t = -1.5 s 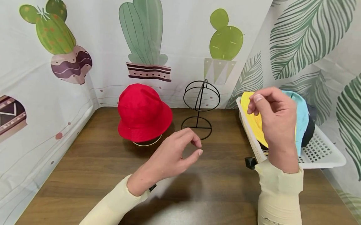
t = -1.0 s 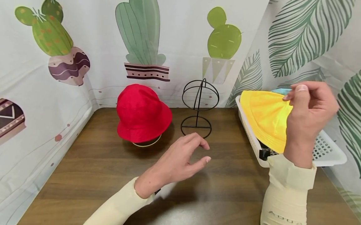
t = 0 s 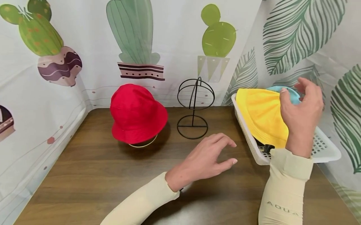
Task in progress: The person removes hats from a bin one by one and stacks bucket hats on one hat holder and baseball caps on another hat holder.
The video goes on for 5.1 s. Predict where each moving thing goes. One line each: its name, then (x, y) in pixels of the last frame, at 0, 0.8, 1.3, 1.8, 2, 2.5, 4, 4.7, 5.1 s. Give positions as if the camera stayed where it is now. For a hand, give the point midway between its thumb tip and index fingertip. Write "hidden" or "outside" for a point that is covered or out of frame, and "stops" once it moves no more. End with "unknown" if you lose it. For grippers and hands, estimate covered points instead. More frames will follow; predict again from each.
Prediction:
yellow bucket hat: (263, 115) (263, 115) (262, 114) (262, 115) (262, 114) (263, 111) (256, 103) (250, 101) (246, 102)
left hand: (231, 153) (251, 149) (251, 149) (253, 150) (252, 149) (252, 149) (250, 149) (241, 138) (237, 139)
right hand: (288, 84) (279, 94) (277, 94) (276, 95) (276, 95) (282, 92) (285, 84) (291, 85) (295, 87)

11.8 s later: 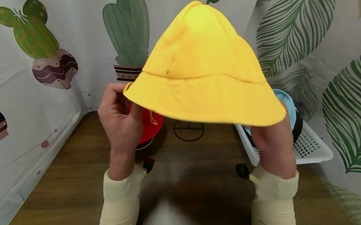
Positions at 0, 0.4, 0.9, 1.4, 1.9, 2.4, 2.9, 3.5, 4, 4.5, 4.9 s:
yellow bucket hat: (204, 70) (201, 64) (203, 80) (203, 82) (209, 84) (210, 82) (195, 92) (176, 88) (171, 88) (155, 85) (144, 82)
left hand: (136, 89) (139, 88) (140, 91) (152, 92) (157, 95) (149, 91) (136, 83) (118, 82) (120, 86) (107, 83) (98, 82)

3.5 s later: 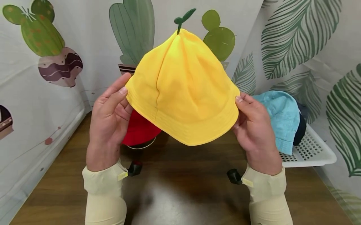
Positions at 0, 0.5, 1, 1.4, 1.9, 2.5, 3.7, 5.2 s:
yellow bucket hat: (182, 89) (177, 89) (161, 85) (149, 82) (140, 83) (135, 88) (134, 104) (135, 115)
left hand: (124, 81) (125, 86) (113, 82) (104, 82) (99, 82) (102, 87) (103, 101) (110, 111)
right hand: (229, 95) (219, 95) (201, 94) (189, 94) (173, 98) (162, 105) (159, 114) (160, 123)

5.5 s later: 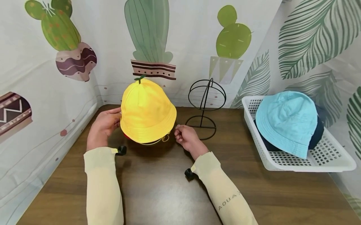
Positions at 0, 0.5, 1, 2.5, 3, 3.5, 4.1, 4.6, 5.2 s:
left hand: (121, 109) (121, 107) (107, 96) (213, 148) (235, 152) (251, 151) (259, 155) stops
right hand: (172, 125) (177, 124) (173, 124) (249, 103) (306, 97) unknown

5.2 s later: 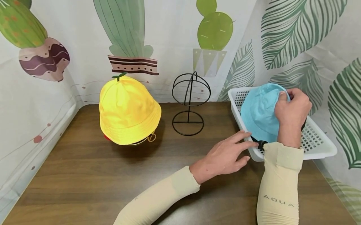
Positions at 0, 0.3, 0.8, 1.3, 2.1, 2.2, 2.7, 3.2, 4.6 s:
light blue bucket hat: (265, 112) (266, 111) (268, 107) (272, 106) (270, 106) (270, 105) (276, 109) (275, 102) (214, 85)
left hand: (247, 150) (247, 150) (246, 150) (245, 151) (242, 151) (242, 149) (239, 135) (231, 121) (195, 111)
right hand: (281, 92) (281, 90) (285, 87) (289, 83) (297, 78) (297, 78) (314, 79) (325, 79) (272, 99)

